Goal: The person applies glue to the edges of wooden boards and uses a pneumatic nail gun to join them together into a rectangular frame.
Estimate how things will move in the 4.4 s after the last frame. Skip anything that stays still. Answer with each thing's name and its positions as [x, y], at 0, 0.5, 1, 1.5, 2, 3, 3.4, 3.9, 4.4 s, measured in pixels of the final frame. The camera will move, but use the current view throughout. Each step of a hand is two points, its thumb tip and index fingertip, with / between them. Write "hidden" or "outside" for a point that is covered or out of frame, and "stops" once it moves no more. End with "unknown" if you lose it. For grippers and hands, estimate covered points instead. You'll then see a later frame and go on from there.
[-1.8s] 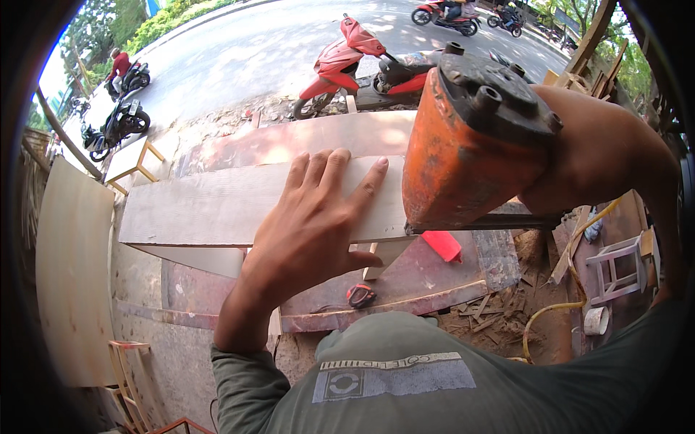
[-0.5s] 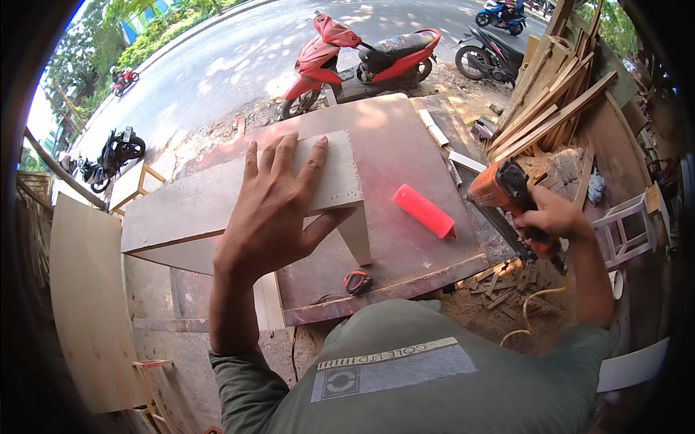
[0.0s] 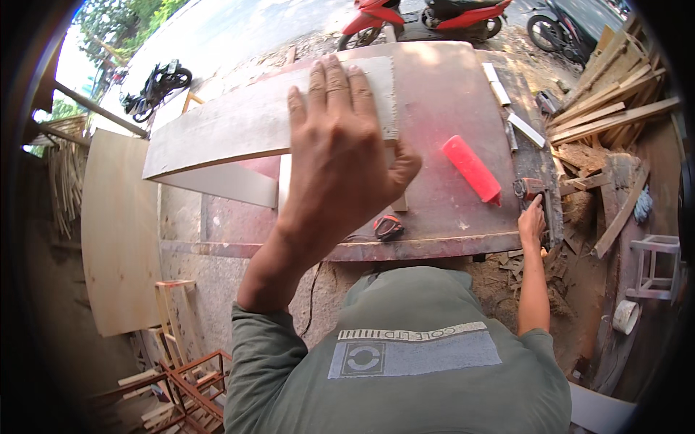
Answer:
U-shaped wooden frame with white lining: [271, 119] [248, 120] [252, 115] [184, 59] [88, 149] [399, 183] [397, 182] [377, 183] [379, 187]
long pale wooden board: [286, 184] [286, 184] [286, 184] [286, 184] [286, 184] [286, 184] [297, 189] [259, 201] [258, 210]
left hand: [399, 136]/[351, 72] [434, 155]/[354, 58] [245, 141]/[254, 81] [163, 107]/[162, 63] [79, 140]/[84, 131] [394, 187]/[389, 205] [323, 216]/[298, 199] [276, 222]/[252, 213] [302, 233]/[296, 238]
right hand: [526, 211]/[542, 195] [507, 190]/[516, 184] [352, 242]/[355, 232] [334, 242]/[339, 232] [339, 191]/[353, 156] [475, 215]/[485, 208] [473, 213]/[483, 206] [451, 196]/[464, 172] [467, 186]/[484, 166]

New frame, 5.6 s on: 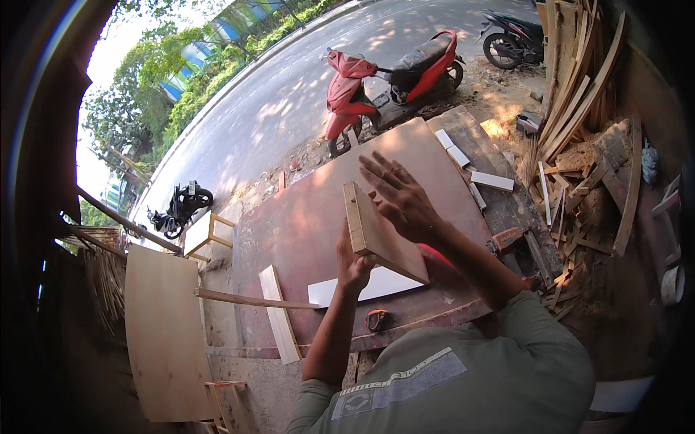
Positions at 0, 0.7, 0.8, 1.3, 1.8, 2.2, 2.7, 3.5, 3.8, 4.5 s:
red glue bottle: [434, 258] [461, 245] [473, 222] [612, 204] [245, 248] [143, 276] [143, 284] [143, 287] [137, 286] [311, 150]
left hand: [371, 256]/[364, 207] [308, 300]/[312, 311] [248, 302]/[245, 301] [218, 297]/[210, 289] [246, 289]/[223, 278] [245, 287]/[228, 277] [245, 288]/[232, 282] [247, 288]/[231, 281] [250, 289]/[225, 279] [348, 304]/[313, 259]
right hand: [384, 216]/[369, 176] [463, 254]/[469, 232] [476, 236]/[484, 213] [610, 209]/[613, 156] [270, 248]/[285, 165] [159, 246]/[159, 206] [164, 254]/[161, 232] [164, 255]/[162, 235] [159, 254]/[159, 226] [365, 119]/[398, 48]

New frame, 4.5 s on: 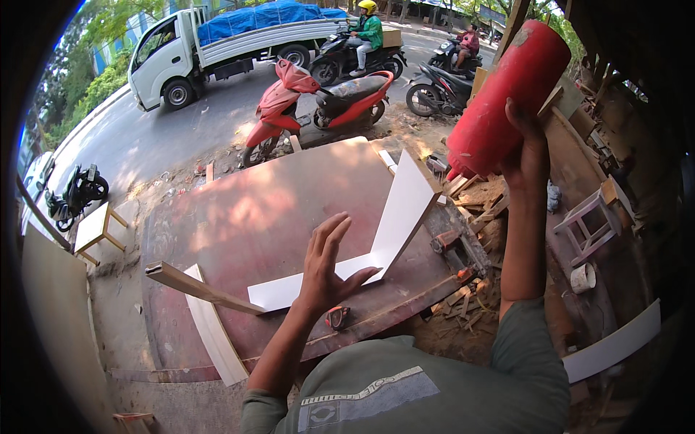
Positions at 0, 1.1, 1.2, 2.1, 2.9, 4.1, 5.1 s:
red glue bottle: [507, 103] [475, 107] [472, 108] [450, 87] [393, 151] [423, 232] [423, 232]
long pale wooden board: [213, 328] [213, 328] [213, 328] [213, 328] [213, 328] [100, 315] [333, 184]
left hand: [375, 269]/[350, 217] [433, 222]/[396, 155] [433, 221]/[396, 154] [432, 225]/[399, 157] [382, 247]/[366, 209] [136, 357]/[110, 348] [216, 269]/[219, 188]
right hand: [513, 104]/[507, 82] [470, 114]/[456, 94] [467, 113]/[454, 94] [437, 83]/[427, 74] [404, 170]/[403, 167] [472, 180]/[471, 173] [424, 210]/[424, 154]

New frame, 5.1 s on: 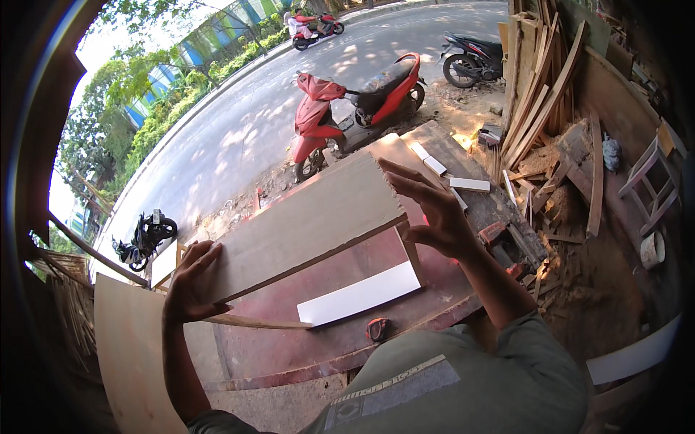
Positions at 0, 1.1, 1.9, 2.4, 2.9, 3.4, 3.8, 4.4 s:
orange pneumatic nail gun: [503, 245] [503, 245] [503, 245] [503, 245] [503, 245] [503, 245] [503, 245] [515, 224]
left hand: [230, 310]/[218, 248] [234, 323]/[228, 243] [380, 243]/[353, 165] [372, 246]/[355, 168] [383, 243]/[359, 171] [388, 238]/[360, 173] [388, 232]/[359, 172] [385, 230]/[360, 167]
right hand: [398, 242]/[388, 175] [399, 233]/[385, 182] [382, 256]/[380, 190] [383, 256]/[381, 191] [386, 259]/[380, 199] [385, 256]/[379, 191] [457, 201]/[458, 173] [506, 233]/[510, 231]

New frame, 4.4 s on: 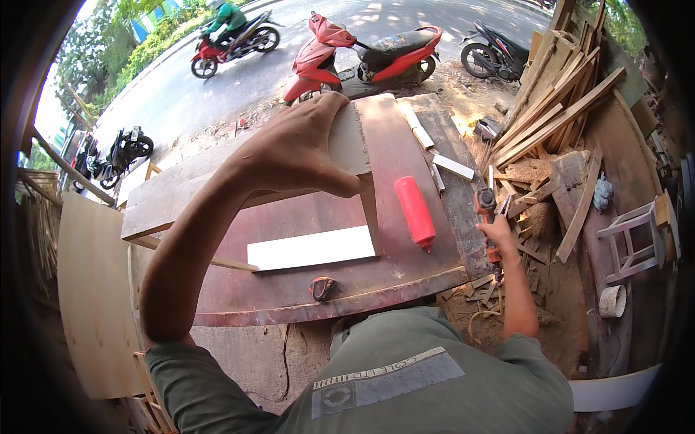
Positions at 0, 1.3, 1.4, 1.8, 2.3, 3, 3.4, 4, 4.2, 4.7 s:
orange pneumatic nail gun: [491, 222] [393, 52] [392, 52] [381, 26] outside [480, 5] outside [363, 22] stops
long pale wooden board: [250, 168] [232, 171] [235, 168] [232, 172] [240, 164] [244, 171] [243, 173] [248, 175] stops
left hand: [350, 184]/[343, 110] [363, 187]/[359, 119] [363, 186]/[360, 119] [360, 186]/[344, 122] [365, 186]/[346, 111] [306, 193]/[332, 109] [313, 186]/[334, 113] [327, 185]/[344, 116] [329, 187]/[347, 117] [330, 187]/[351, 111]
right hand: [479, 228]/[483, 227] [460, 91]/[431, 71] [461, 85]/[431, 65] [456, 64]/[418, 39] [462, 58]/[446, 39] [443, 40]/[419, 20] [436, 45]/[413, 22] [426, 58]/[401, 29] [430, 58]/[398, 37] [441, 50]/[407, 40]

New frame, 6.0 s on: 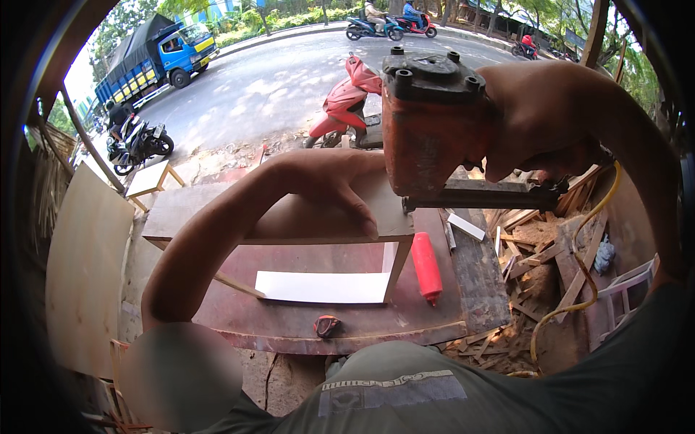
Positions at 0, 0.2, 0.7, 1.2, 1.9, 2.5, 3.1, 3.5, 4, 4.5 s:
orange pneumatic nail gun: [456, 141] [454, 145] [449, 157] [446, 151] [520, 187] [488, 311] [463, 299] [463, 302] [418, 320] [418, 320]
long pale wooden board: [282, 212] [284, 209] [281, 211] [280, 214] [277, 203] [277, 203] [277, 203] [277, 203] [277, 203] [289, 192]
left hand: [368, 238]/[394, 178] [370, 239]/[395, 179] [367, 240]/[388, 182] [366, 241]/[394, 182] [375, 263]/[424, 195] [390, 259]/[399, 234] [351, 132]/[363, 89] [44, 188]/[54, 194] [155, 256]/[152, 224] [188, 245]/[176, 220]
right hand: [500, 180]/[474, 151] [507, 193]/[476, 157] [507, 200]/[473, 160] [515, 211]/[490, 173] [547, 259]/[537, 214] [484, 324]/[490, 313] [458, 311]/[473, 297] [476, 293]/[485, 283] [255, 291]/[256, 254] [180, 245]/[174, 192]

